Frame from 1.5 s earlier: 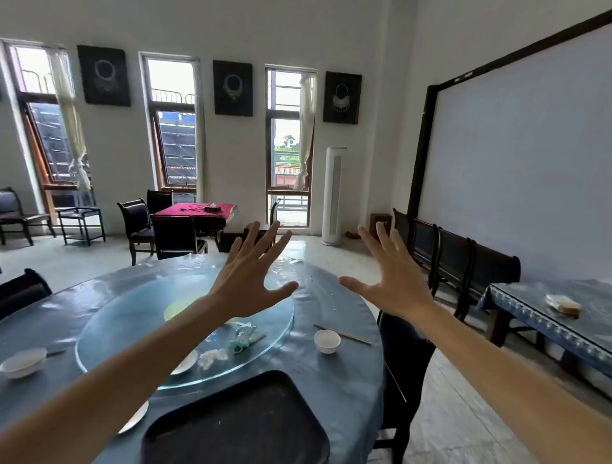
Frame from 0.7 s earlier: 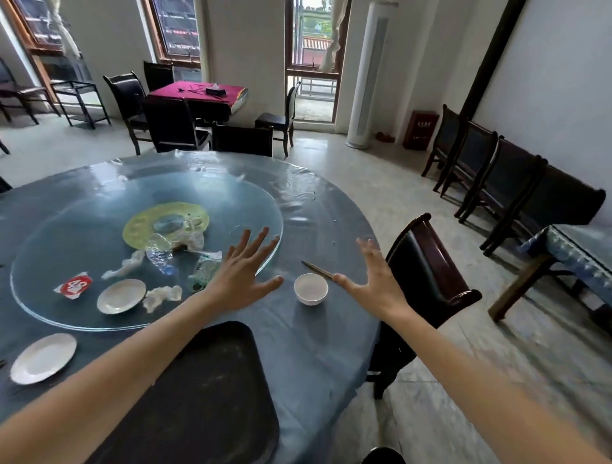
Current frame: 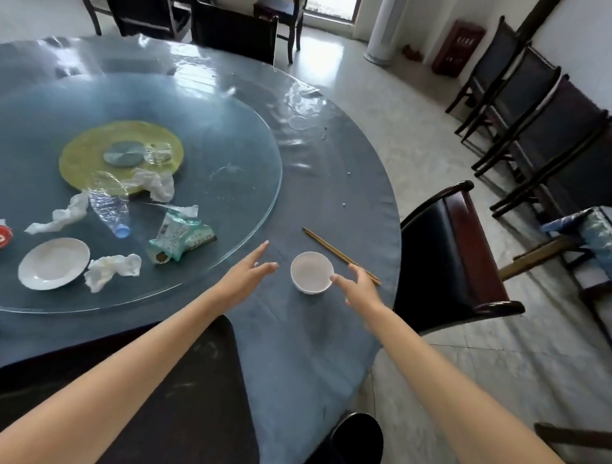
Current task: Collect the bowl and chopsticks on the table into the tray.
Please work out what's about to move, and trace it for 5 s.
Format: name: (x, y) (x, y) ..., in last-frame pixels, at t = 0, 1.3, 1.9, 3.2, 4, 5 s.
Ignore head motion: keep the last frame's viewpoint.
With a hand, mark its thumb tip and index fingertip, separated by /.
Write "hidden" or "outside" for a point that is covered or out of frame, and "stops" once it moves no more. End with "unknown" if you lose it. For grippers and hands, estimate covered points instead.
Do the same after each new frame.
white bowl: (312, 273) (357, 233) (372, 237) (327, 279) outside outside
pair of wooden chopsticks: (341, 256) (341, 256) (341, 258) (285, 331) outside hidden
left hand: (280, 264)/(270, 240) (341, 232)/(343, 227) (339, 252)/(333, 251) (283, 295)/(291, 292) outside unknown
right hand: (330, 274)/(350, 264) (370, 240)/(369, 228) (387, 246)/(386, 231) (348, 287)/(343, 268) outside outside

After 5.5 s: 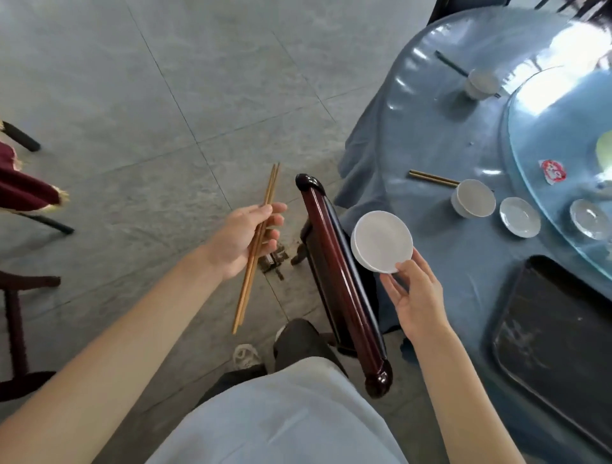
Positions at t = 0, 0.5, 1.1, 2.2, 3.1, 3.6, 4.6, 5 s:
white bowl: (382, 241) (379, 172) (418, 150) (492, 189) (478, 199) (478, 199) (503, 87) (500, 67)
pair of wooden chopsticks: (256, 248) (282, 135) (360, 102) (449, 154) (451, 178) (460, 172) (479, 45) (475, 53)
left hand: (272, 209)/(288, 212) (302, 109)/(313, 118) (385, 96)/(393, 98) (461, 158)/(460, 161) (451, 179)/(457, 178) (456, 174)/(454, 170) (489, 48)/(486, 53) (476, 59)/(477, 60)
right hand: (395, 263)/(402, 243) (384, 186)/(397, 178) (412, 159)/(427, 162) (484, 194)/(499, 208) (478, 206)/(484, 215) (472, 203)/(481, 211) (498, 90)/(508, 97) (497, 68)/(506, 79)

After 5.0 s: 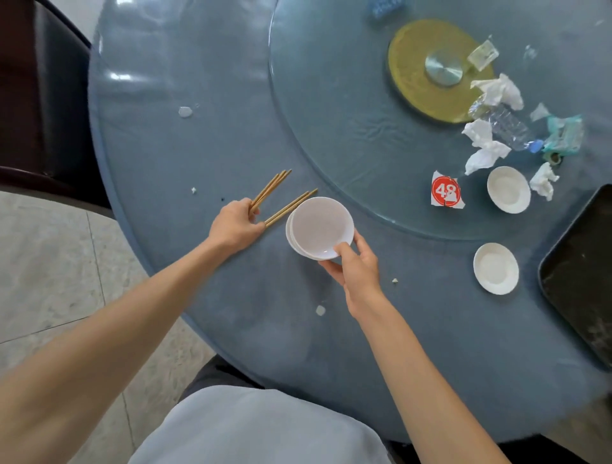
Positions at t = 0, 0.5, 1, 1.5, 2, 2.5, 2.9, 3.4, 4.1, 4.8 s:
white bowl: (321, 228) (318, 226) (317, 228) (322, 233) (374, 289) outside outside outside outside outside
pair of wooden chopsticks: (244, 215) (248, 218) (257, 212) (261, 217) (287, 251) (354, 410) outside outside outside outside
left hand: (261, 223)/(257, 217) (260, 224)/(254, 219) (264, 218)/(258, 214) (279, 209)/(269, 216) (307, 250)/(290, 255) (378, 411)/(360, 423) outside outside outside outside
right hand: (337, 248)/(343, 226) (328, 246)/(341, 228) (325, 243)/(332, 224) (327, 253)/(336, 232) (370, 318)/(378, 300) outside outside outside outside outside

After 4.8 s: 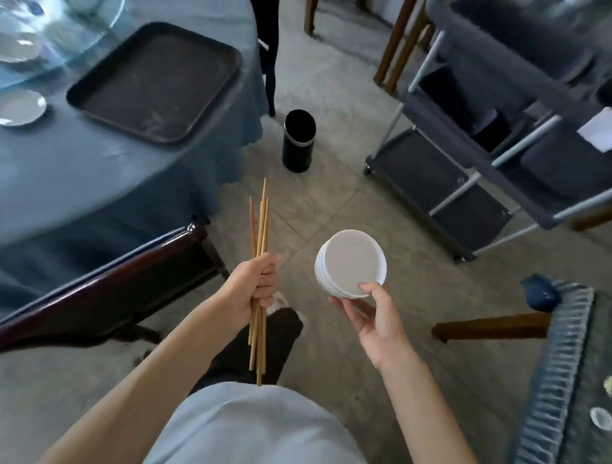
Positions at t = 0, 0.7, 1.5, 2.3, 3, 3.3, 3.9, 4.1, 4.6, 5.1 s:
white bowl: (354, 262) (285, 84) (103, 59) (79, 71) stops
pair of wooden chopsticks: (259, 282) (224, 119) (87, 102) (51, 109) (36, 55) (42, 70) outside (111, 33) (151, 89) (149, 96)
left hand: (280, 260)/(264, 272) (229, 98)/(219, 106) (77, 89)/(78, 91) (49, 97)/(46, 100) (47, 63)/(59, 71) (54, 75)/(46, 62) (78, 19)/(74, 15) (125, 40)/(133, 49) (150, 87)/(153, 95) (156, 93)/(140, 102)
right hand: (359, 288)/(356, 273) (299, 106)/(294, 104) (125, 67)/(115, 65) (98, 79)/(98, 77) outside/(2, 49) (11, 75)/(23, 75) outside (69, 6)/(79, 12) (133, 73)/(136, 81) (141, 84)/(136, 87)

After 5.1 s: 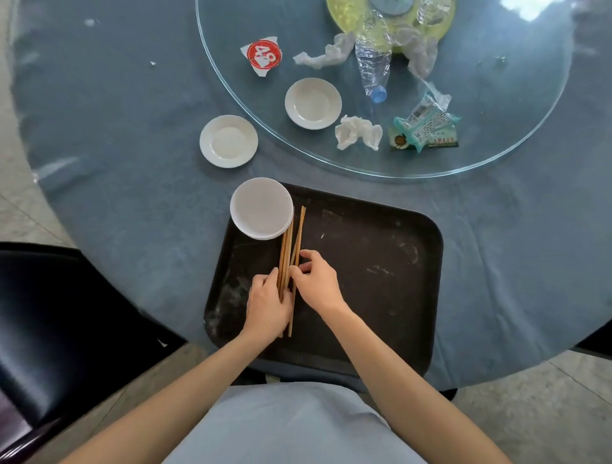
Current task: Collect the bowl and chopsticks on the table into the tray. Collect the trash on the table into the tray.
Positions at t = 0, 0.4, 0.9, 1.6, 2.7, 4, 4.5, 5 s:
small white plate: (229, 142) (229, 142) (229, 142) (229, 141) (320, 97) (273, 111) (229, 267) (243, 285)
left hand: (286, 286)/(275, 264) (272, 283)/(269, 261) (249, 264)/(255, 254) (198, 135)/(196, 128) (292, 96)/(294, 87) (232, 112)/(230, 94) (193, 279)/(192, 264) (210, 290)/(209, 275)
right hand: (292, 265)/(302, 248) (287, 278)/(297, 259) (292, 266)/(300, 254) (269, 142)/(267, 150) (343, 106)/(338, 96) (309, 117)/(315, 110) (260, 267)/(262, 260) (270, 290)/(272, 283)

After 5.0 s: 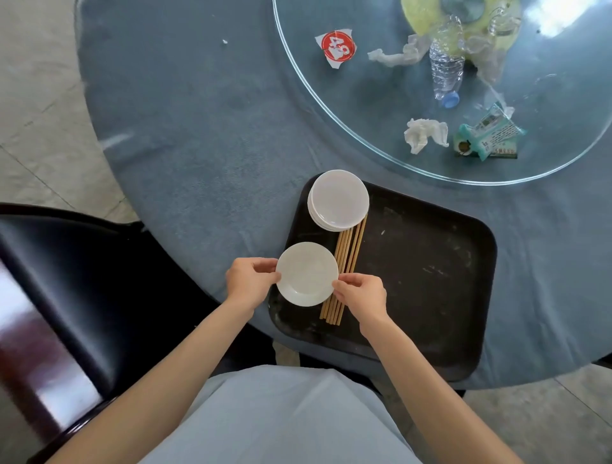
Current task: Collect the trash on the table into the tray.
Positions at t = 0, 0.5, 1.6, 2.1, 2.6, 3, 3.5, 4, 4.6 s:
crumpled white tissue: (426, 134) (426, 134) (426, 134) (426, 134) (431, 138) (438, 176) (416, 247) (403, 240) (403, 240)
teal snack wrapper: (491, 131) (491, 131) (491, 131) (491, 131) (490, 129) (483, 179) (457, 256) (476, 245) (476, 245)
clear plastic scrap: (501, 103) (501, 103) (501, 103) (501, 103) (501, 103) (501, 103) (501, 103) (501, 103) (488, 104)
left hand: (280, 276)/(279, 262) (285, 277)/(281, 266) (308, 202)/(303, 182) (437, 133)/(443, 84) (430, 145)/(432, 134) (432, 176)/(437, 172) (416, 255)/(421, 242) (436, 117)/(441, 89) (390, 69)/(403, 50)
right hand: (335, 281)/(336, 275) (342, 284)/(342, 277) (383, 236)/(386, 230) (490, 147)/(517, 129) (472, 142)/(496, 116) (476, 196)/(500, 163) (441, 274)/(464, 240) (496, 153)/(515, 124) (493, 107)/(488, 100)

